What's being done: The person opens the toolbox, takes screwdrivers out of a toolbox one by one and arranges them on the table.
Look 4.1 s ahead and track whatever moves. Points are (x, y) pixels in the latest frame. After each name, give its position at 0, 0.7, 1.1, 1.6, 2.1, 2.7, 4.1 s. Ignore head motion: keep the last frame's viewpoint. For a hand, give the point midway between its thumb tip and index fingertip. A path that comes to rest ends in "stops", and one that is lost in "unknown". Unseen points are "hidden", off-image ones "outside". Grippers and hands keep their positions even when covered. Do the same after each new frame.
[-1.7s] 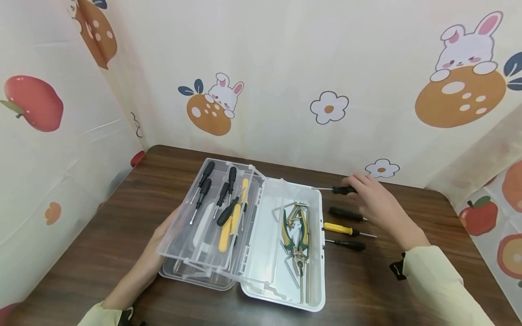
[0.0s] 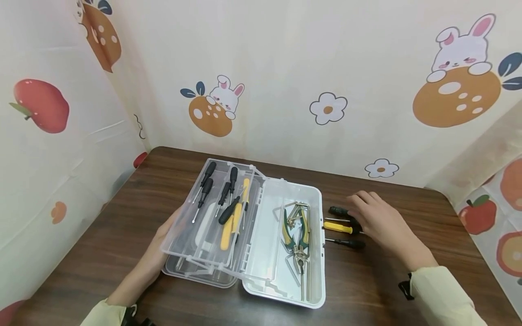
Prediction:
black screwdriver with rounded handle: (232, 207) (232, 207) (232, 207) (232, 207) (224, 216) (222, 209) (365, 232)
right hand: (350, 209) (289, 189) (263, 189) (230, 207) (226, 215) (224, 209) (362, 236)

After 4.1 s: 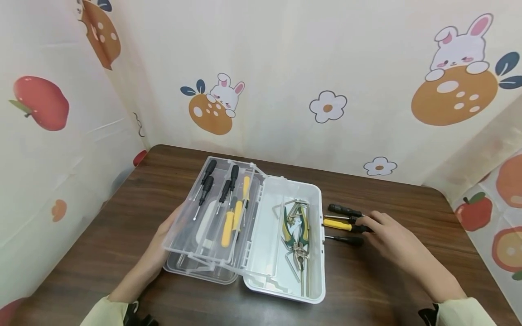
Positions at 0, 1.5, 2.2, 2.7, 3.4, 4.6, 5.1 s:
black screwdriver with rounded handle: (364, 229) hidden hidden hidden hidden hidden (372, 240)
small black screwdriver: (233, 178) (233, 178) (233, 178) (233, 178) (232, 182) (285, 180) (331, 202)
right hand: (361, 233) (345, 220) (275, 183) (245, 170) (235, 179) (292, 180) (337, 205)

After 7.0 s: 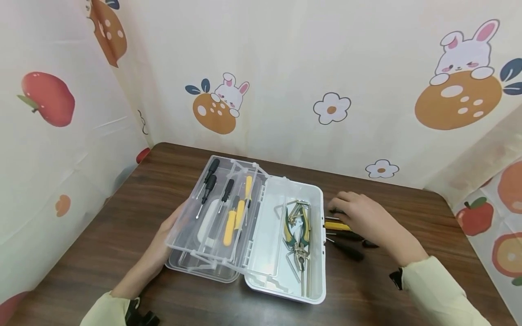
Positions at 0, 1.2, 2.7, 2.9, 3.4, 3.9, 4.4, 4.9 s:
small black screwdriver: (207, 191) (206, 194) (293, 187) (313, 192) (352, 219) (351, 239) (347, 237) (342, 234)
right hand: (334, 216) (210, 183) (299, 188) (321, 195) (358, 221) (358, 243) (354, 245) (347, 235)

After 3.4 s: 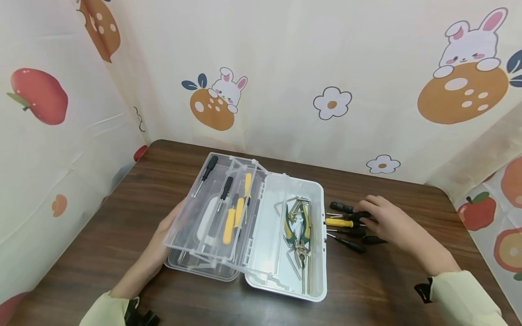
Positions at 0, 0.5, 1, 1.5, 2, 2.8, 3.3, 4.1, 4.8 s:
small black screwdriver: (352, 216) (352, 236) (347, 235) (344, 231) stops
small black screwdriver: (225, 191) (225, 191) (225, 191) (225, 191) (225, 191) (225, 191) (226, 194) (228, 194) (285, 192)
right hand: (358, 218) (358, 240) (355, 242) (348, 232) (330, 212) (252, 188) (235, 188) (233, 190) (295, 197)

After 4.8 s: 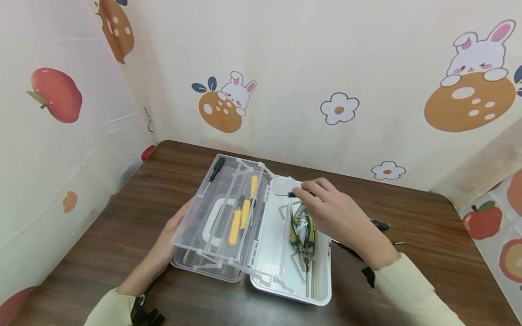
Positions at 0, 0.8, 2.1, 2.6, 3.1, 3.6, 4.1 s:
small black screwdriver: (291, 195) (354, 260) (347, 270) stops
right hand: (301, 200) (361, 262) (309, 210) (242, 179) (218, 172) (216, 178) (214, 176)

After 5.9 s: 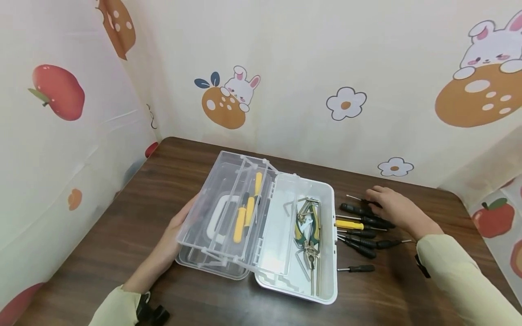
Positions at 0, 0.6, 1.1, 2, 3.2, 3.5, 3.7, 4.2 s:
yellow screwdriver with black collar: (258, 186) (258, 186) (258, 186) (258, 186) (278, 192) (306, 189) (341, 197) (391, 243)
right hand: (369, 206) (367, 204) (339, 189) (273, 200) (281, 193) (310, 192) (341, 201) (397, 244)

